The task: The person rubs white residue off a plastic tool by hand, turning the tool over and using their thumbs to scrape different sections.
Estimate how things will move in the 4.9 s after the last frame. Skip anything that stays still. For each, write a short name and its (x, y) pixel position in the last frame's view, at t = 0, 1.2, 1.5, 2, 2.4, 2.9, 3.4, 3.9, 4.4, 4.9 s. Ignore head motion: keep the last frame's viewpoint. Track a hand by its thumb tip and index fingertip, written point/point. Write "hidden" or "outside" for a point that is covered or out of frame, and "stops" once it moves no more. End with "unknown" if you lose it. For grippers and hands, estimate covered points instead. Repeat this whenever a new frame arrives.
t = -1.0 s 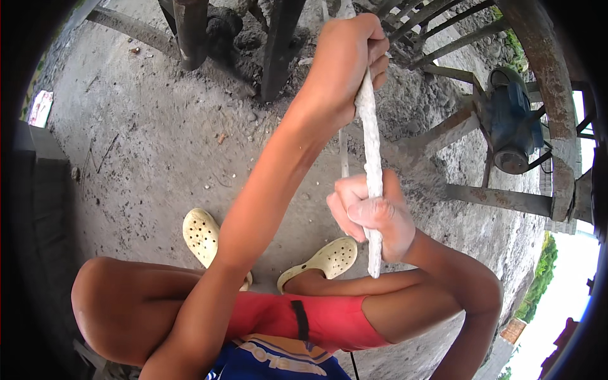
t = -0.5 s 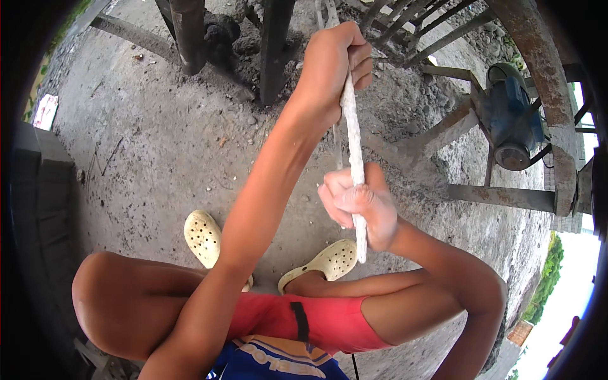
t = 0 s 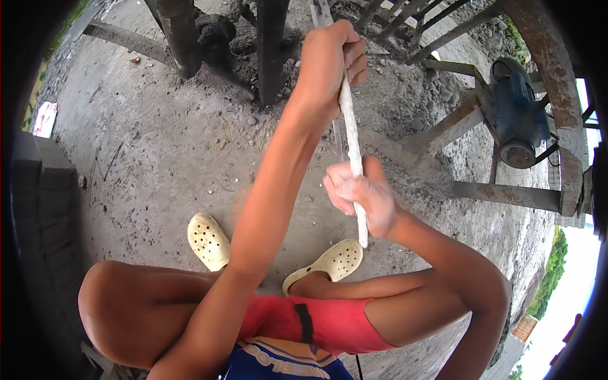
white residue-coated plastic tool: (349, 114) (325, 123) (333, 83) (343, 85) (327, 70) (286, 56) (311, 32) (305, 53) (286, 55) (284, 65)
left hand: (357, 34)/(345, 44) (341, 30)/(324, 41) (335, 4)/(323, 12) (351, 12)/(338, 23) (310, 45)/(328, 51) (204, 106)/(248, 83) (264, 62)/(276, 52) (250, 78)/(260, 61) (237, 75)/(237, 56) (215, 82)/(218, 61)
right hand: (342, 171)/(360, 194) (311, 183)/(335, 208) (325, 130)/(342, 164) (326, 128)/(342, 162) (311, 107)/(315, 149) (301, 84)/(257, 117) (345, 25)/(303, 70) (344, 48)/(294, 93) (305, 96)/(270, 133) (294, 130)/(272, 164)

